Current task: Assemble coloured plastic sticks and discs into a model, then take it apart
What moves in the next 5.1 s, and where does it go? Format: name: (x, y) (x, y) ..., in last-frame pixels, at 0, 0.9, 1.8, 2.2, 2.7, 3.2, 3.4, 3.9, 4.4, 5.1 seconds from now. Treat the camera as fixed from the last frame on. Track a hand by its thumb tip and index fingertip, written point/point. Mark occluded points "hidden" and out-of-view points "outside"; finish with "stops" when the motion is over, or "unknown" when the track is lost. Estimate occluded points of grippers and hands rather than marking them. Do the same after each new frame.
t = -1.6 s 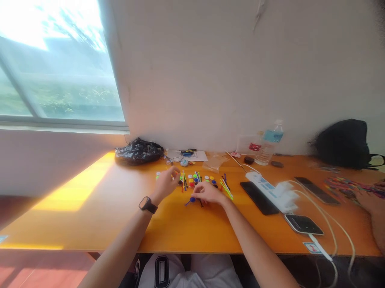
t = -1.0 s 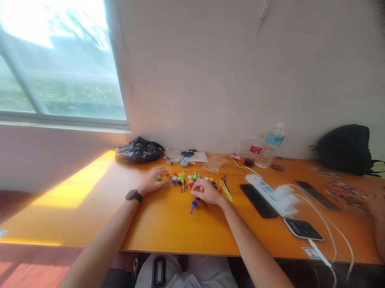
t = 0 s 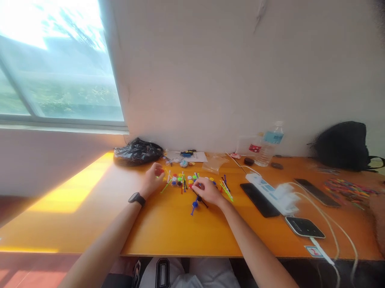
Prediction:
red plastic stick: hidden hidden (167, 173) (186, 182) (187, 184) stops
left hand: (164, 173)/(164, 171) (165, 182)/(164, 185) (168, 173)/(167, 176) (189, 186)/(189, 189) (188, 183)/(190, 183) (191, 186)/(193, 184) (191, 186)/(194, 184) (192, 188)/(194, 186) stops
right hand: (193, 186)/(196, 190) (193, 187)/(194, 191) (192, 186)/(192, 189) (190, 182)/(188, 184) (190, 184)/(190, 188) (190, 186)/(188, 187) (190, 184)/(188, 185) (190, 185)/(189, 184) (191, 185)/(191, 187) (190, 187)/(191, 189)

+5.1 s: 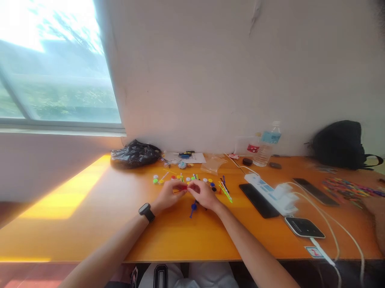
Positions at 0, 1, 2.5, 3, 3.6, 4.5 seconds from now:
red plastic stick: (185, 187) (188, 186) (184, 205) (200, 207) (205, 210) (202, 217)
red plastic disc: (186, 187) (190, 188) (183, 207) (199, 206) (204, 209) (201, 216)
left hand: (188, 191)/(190, 189) (187, 185)/(187, 185) (188, 201)/(189, 200) (198, 208)/(197, 207) (195, 204)/(201, 207) (198, 214)/(200, 213)
right hand: (189, 188)/(189, 190) (196, 176)/(193, 183) (193, 190)/(193, 192) (197, 218)/(195, 202) (205, 213)/(198, 199) (202, 217)/(196, 213)

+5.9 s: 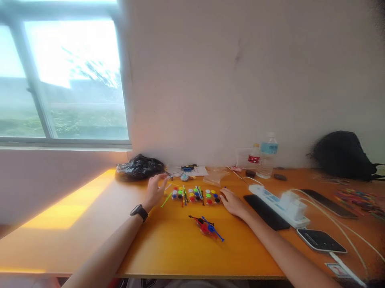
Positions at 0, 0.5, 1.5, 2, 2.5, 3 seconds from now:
left hand: (167, 178)/(168, 178) (167, 184)/(165, 181) (165, 192)/(167, 193) (167, 191)/(165, 191) (183, 217)/(180, 211) (170, 185)/(175, 183)
right hand: (221, 195)/(218, 191) (211, 197)/(206, 189) (196, 190)/(194, 195) (196, 196)/(196, 202) stops

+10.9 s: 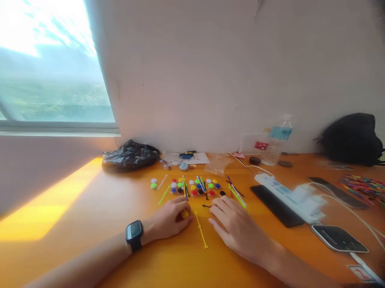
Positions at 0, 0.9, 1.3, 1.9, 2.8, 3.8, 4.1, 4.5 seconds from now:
yellow plastic disc: (185, 214) (180, 190) (186, 197) (187, 208) (190, 202) stops
yellow plastic stick: (200, 230) (196, 223) (198, 211) (185, 209) (188, 202) stops
left hand: (190, 215)/(188, 217) (182, 186)/(182, 188) (187, 189)/(190, 195) (191, 194)/(193, 210) (195, 204)/(194, 203) (191, 204)/(195, 201) stops
right hand: (214, 219)/(210, 218) (190, 209)/(194, 217) (193, 201)/(197, 205) (193, 206)/(190, 211) (196, 201)/(194, 201) (198, 202)/(196, 208) stops

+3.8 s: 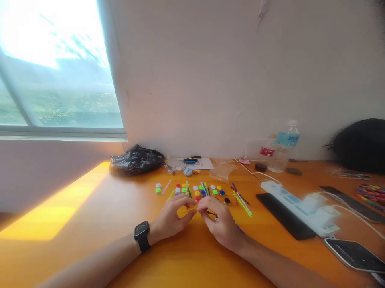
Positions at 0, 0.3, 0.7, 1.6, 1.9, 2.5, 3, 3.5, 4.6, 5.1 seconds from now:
yellow plastic disc: (193, 207) (193, 207) (193, 207) (192, 206) (193, 204) (196, 208) (195, 214) (198, 224) stops
yellow plastic stick: (193, 208) (193, 208) (193, 208) (191, 207) (193, 204) (198, 212) (193, 212) (201, 226) stops
left hand: (195, 211)/(198, 208) (194, 211)/(198, 207) (195, 211)/(198, 208) (191, 204)/(195, 204) (191, 206)/(191, 200) (197, 213)/(191, 208) (200, 223)/(196, 212) (201, 232)/(204, 226) (172, 187)/(170, 184) (162, 185)/(162, 192)
right hand: (202, 209)/(200, 215) (202, 210)/(199, 216) (201, 209)/(199, 214) (202, 206)/(198, 210) (201, 205)/(199, 202) (202, 198)/(203, 203) (197, 216)/(198, 221) (231, 244)/(232, 221) (205, 204)/(203, 206) (203, 206)/(201, 198)

